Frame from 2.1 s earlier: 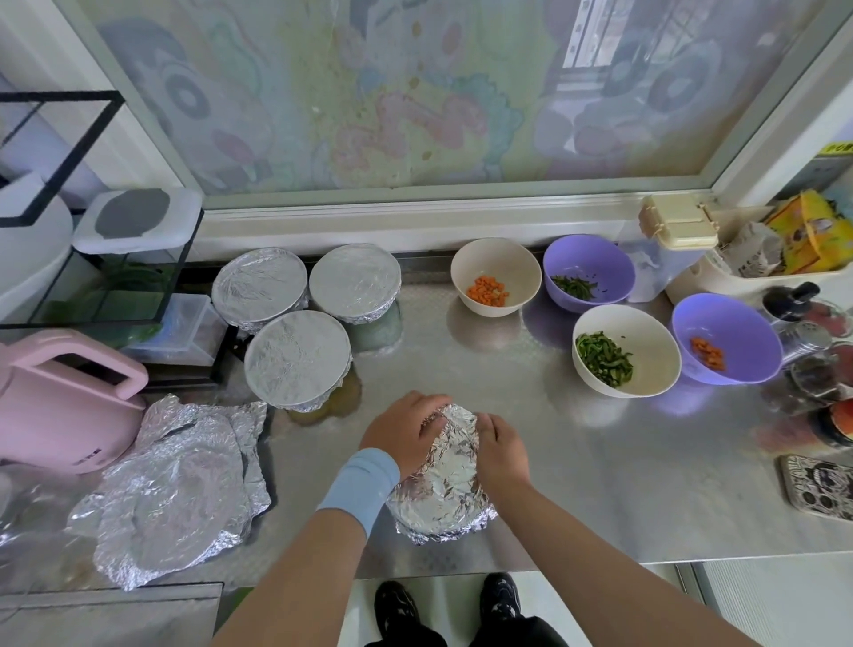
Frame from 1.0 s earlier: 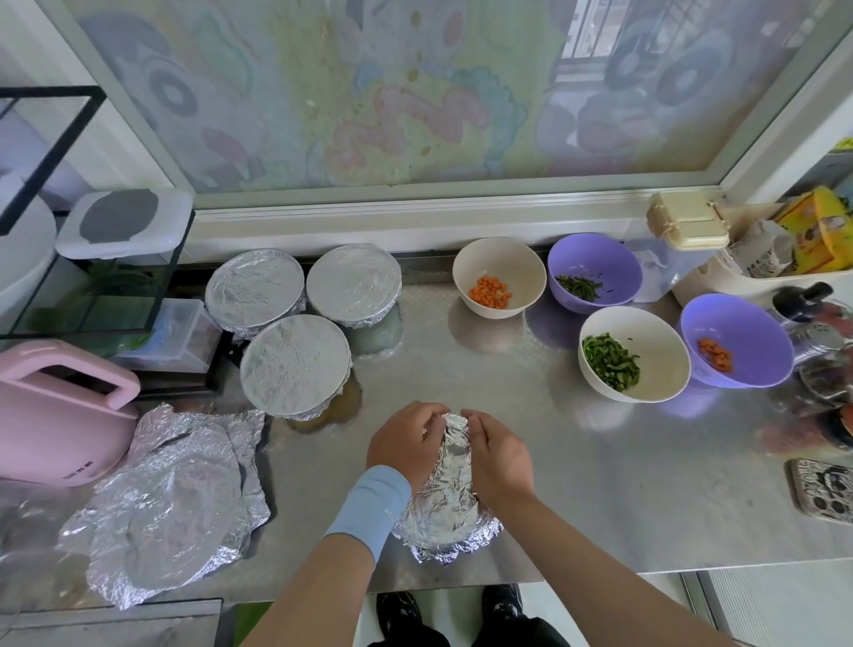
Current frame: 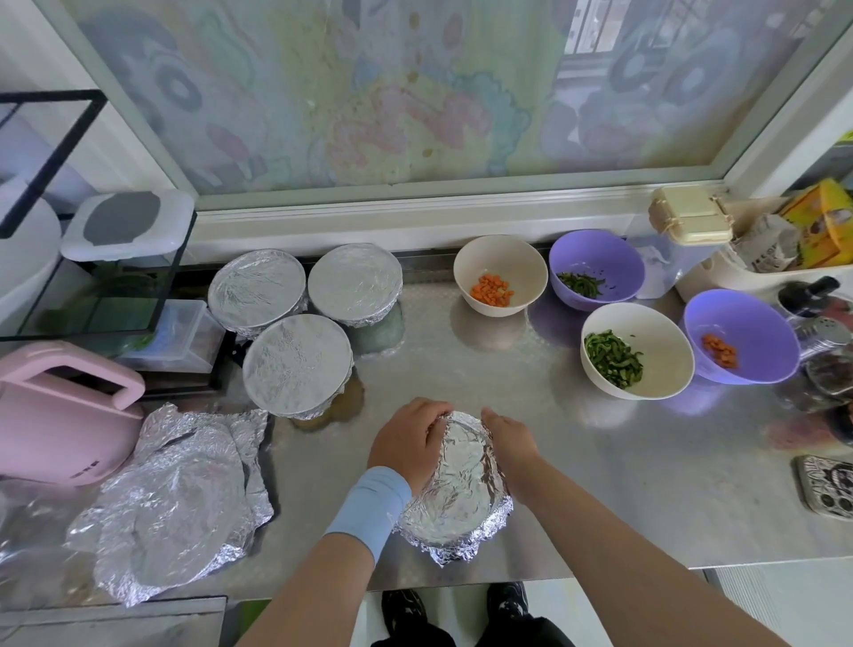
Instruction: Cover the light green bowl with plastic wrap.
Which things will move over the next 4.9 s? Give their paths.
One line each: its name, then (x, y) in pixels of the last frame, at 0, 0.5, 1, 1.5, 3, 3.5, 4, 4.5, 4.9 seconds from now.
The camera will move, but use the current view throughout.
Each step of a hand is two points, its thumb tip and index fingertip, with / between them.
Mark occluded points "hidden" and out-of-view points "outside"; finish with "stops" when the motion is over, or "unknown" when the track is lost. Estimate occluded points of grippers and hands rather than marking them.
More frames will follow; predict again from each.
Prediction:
foil-covered bowl: (449, 483) (447, 487) (451, 489) (449, 488) (456, 492) (460, 493) (467, 493) (465, 484) (465, 476)
left hand: (438, 415)/(452, 405) (434, 419)/(440, 415) (429, 413)/(436, 430) (428, 414)/(443, 413) (424, 427)/(444, 428) (413, 450)/(441, 414) (426, 425)/(437, 421) (418, 435)/(437, 423) (410, 435)/(428, 415)
right hand: (482, 411)/(472, 426) (469, 418)/(462, 421) (477, 415)/(476, 440) (488, 429)/(484, 458) (490, 432)/(472, 428) (500, 441)/(491, 425) (491, 432)/(478, 449) (497, 434)/(488, 417) (494, 428)/(490, 404)

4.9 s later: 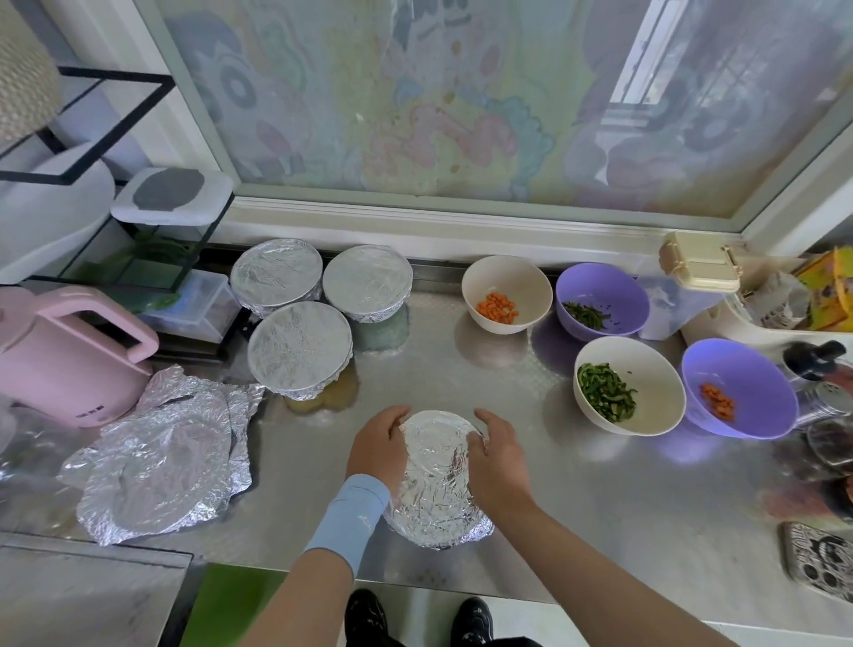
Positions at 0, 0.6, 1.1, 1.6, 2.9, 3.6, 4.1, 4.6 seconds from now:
foil-covered bowl: (437, 478) (440, 473) (446, 471) (442, 473) (454, 484) (456, 484) (463, 486) (465, 484)
left hand: (391, 429)/(412, 413) (405, 414)/(423, 417) (415, 411)/(434, 409) (430, 400)/(442, 396) (432, 413)/(440, 415) (433, 417)/(442, 416) (440, 418)/(451, 416) (453, 416)/(465, 416)
right hand: (473, 435)/(474, 413) (471, 435)/(473, 409) (490, 436)/(475, 424) (459, 405)/(449, 397) (457, 414)/(453, 410) (466, 416)/(461, 411) (469, 419)/(463, 412) (476, 416)/(466, 416)

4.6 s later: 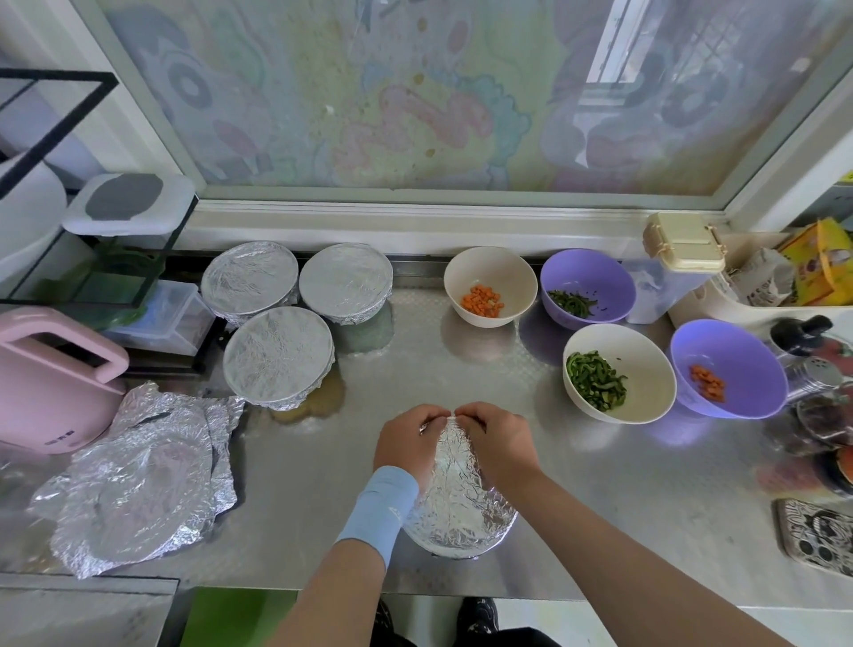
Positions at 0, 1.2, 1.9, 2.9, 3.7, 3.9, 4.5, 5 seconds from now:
foil-covered bowl: (457, 487) (461, 485) (467, 489) (471, 488) (477, 491) (478, 490) (478, 486) (485, 490)
left hand: (442, 418)/(453, 416) (431, 415)/(427, 438) (446, 416)/(453, 421) (443, 415)/(449, 423) (460, 420)/(470, 420) (449, 420)/(458, 420) (444, 423)/(457, 416) (467, 422)/(475, 422)
right hand: (464, 416)/(455, 417) (471, 416)/(468, 421) (465, 416)/(462, 419) (476, 418)/(468, 421) (475, 418)/(468, 426) (482, 420)/(476, 423) stops

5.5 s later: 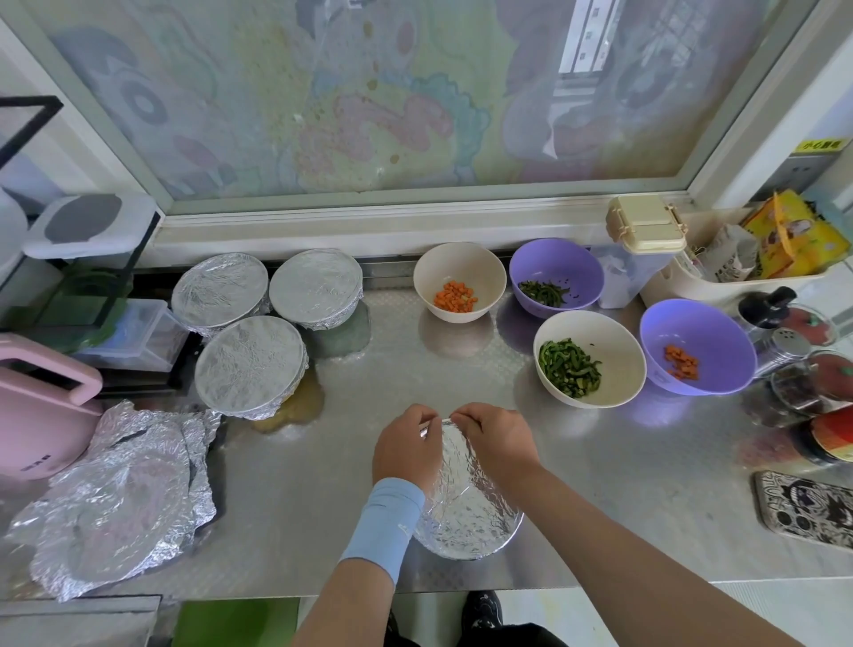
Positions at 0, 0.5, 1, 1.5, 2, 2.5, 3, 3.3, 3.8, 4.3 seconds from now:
left hand: (432, 419)/(441, 421) (420, 427)/(440, 420) (425, 423)/(437, 410) (419, 425)/(432, 419) (427, 433)/(442, 433) (416, 441)/(438, 430) (427, 435)/(442, 438) (433, 436)/(449, 434) (466, 447)/(466, 414) (467, 482)/(457, 432)
right hand: (456, 415)/(452, 421) (461, 414)/(452, 415) (462, 442)/(448, 418) (455, 432)/(443, 418) (455, 422)/(449, 425) (457, 422)/(451, 427) (465, 419)/(457, 425) (465, 420)/(459, 426) (478, 442)/(477, 417) (474, 472)/(474, 424)

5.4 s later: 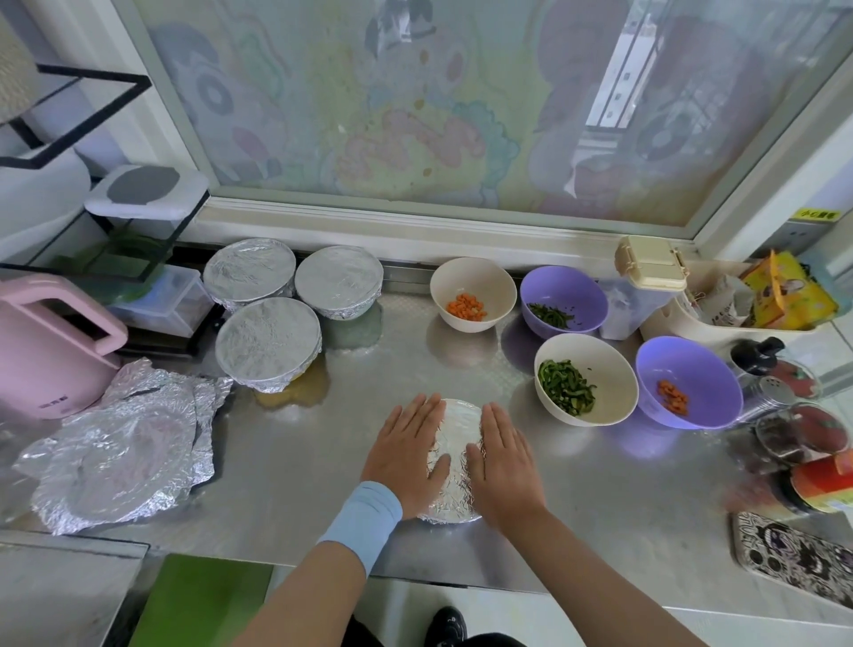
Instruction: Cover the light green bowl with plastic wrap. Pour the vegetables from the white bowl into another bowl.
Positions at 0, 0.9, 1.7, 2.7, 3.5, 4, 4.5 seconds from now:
foil-covered bowl: (450, 460) (442, 464) (450, 466) (422, 425) (410, 420) (379, 402) (380, 402)
left hand: (447, 452)/(441, 398) (395, 441)/(395, 415) (458, 439)/(455, 396) (391, 392)/(388, 375) (374, 378)/(377, 365) (354, 372)/(348, 355) (434, 276)/(418, 259)
right hand: (475, 445)/(487, 408) (437, 436)/(437, 396) (466, 450)/(481, 413) (451, 399)/(454, 386) (436, 409)/(462, 399) (411, 374)/(428, 366) (483, 310)/(503, 309)

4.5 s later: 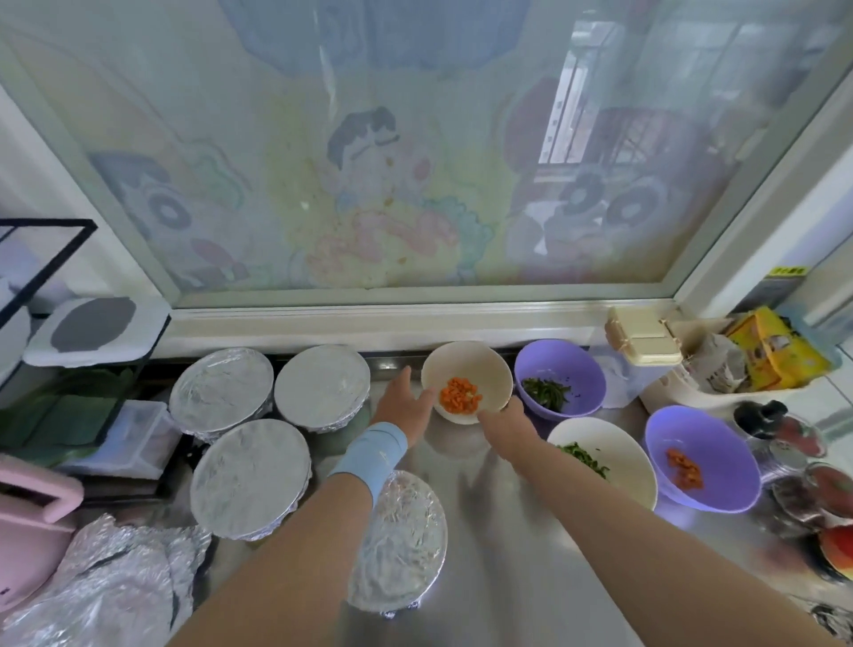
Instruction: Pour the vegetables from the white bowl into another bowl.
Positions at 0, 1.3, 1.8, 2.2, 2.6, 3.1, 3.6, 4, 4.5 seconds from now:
foil-covered bowl: (392, 539) (392, 539) (392, 539) (395, 541) (385, 535) (419, 433) (430, 401) (425, 379) (423, 386)
cream bowl of diced carrots: (467, 382) (512, 555) (515, 599) (529, 603) stops
left hand: (429, 387)/(408, 364) (507, 560)/(467, 536) (494, 593)/(469, 585) (399, 558)/(381, 528) (338, 549)/(323, 541) (383, 429)/(371, 433) (389, 413)/(392, 419) (391, 399)/(390, 400) (410, 466)/(416, 473)
right hand: (485, 413)/(503, 404) (554, 567)/(566, 531) (562, 615)/(564, 562) (462, 570)/(449, 513) (420, 530)/(428, 502) (456, 431)/(455, 427) (472, 410)/(478, 388) (462, 395)/(455, 379) (476, 513)/(446, 504)

